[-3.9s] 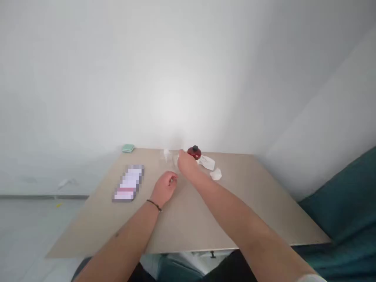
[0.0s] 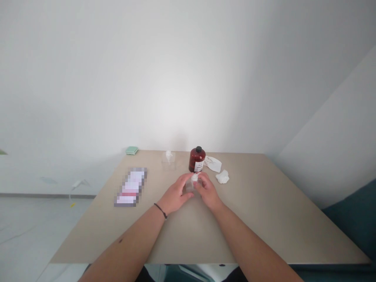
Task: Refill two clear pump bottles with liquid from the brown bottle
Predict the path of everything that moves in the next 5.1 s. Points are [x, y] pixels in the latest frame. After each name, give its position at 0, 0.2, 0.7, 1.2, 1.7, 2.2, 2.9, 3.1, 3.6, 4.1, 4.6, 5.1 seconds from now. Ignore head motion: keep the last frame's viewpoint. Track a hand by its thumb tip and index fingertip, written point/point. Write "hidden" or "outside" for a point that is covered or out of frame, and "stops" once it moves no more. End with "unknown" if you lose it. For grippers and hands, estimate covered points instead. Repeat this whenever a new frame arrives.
left hand: [191, 194]/[194, 175] [191, 193]/[192, 172] [191, 194]/[194, 176] [191, 194]/[195, 176] [190, 193]/[194, 177] [190, 191]/[194, 176] [193, 180]/[196, 174] [193, 181]/[196, 174] [194, 181]/[196, 175] [194, 179]/[196, 175] stops

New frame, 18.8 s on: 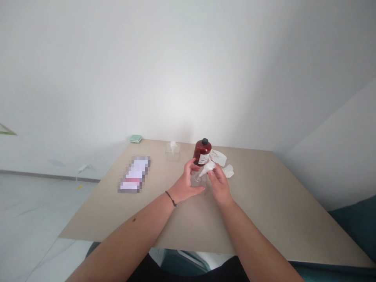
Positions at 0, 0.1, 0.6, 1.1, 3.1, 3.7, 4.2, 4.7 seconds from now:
white pump head with tube: [209, 167] [210, 167] [214, 168] [216, 169] hidden [230, 149] [221, 157] [220, 157]

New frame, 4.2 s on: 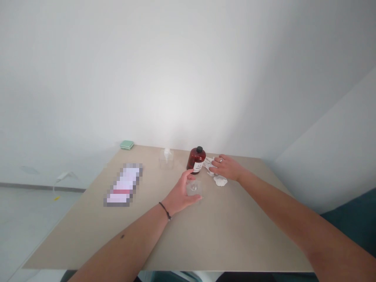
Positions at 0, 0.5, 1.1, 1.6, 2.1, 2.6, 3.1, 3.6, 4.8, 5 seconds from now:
clear square bottle: [193, 190] [193, 190] [194, 190] [193, 191] [184, 190] [186, 190] [184, 174] [182, 175] [180, 181] [180, 181]
left hand: [200, 197]/[193, 171] [200, 198]/[193, 171] [199, 200]/[191, 170] [191, 202]/[185, 169] [185, 202]/[186, 168] [187, 199]/[194, 166] [184, 185]/[193, 156] [182, 186]/[189, 158] [182, 190]/[173, 162] [181, 188]/[173, 162]
right hand: [215, 168]/[213, 171] [215, 169]/[210, 170] [208, 185]/[207, 175] [196, 200]/[198, 175] [209, 182]/[203, 171] [207, 181]/[201, 172] [207, 181]/[200, 173] [208, 180]/[201, 173] [198, 168]/[205, 156] [192, 163]/[203, 150]

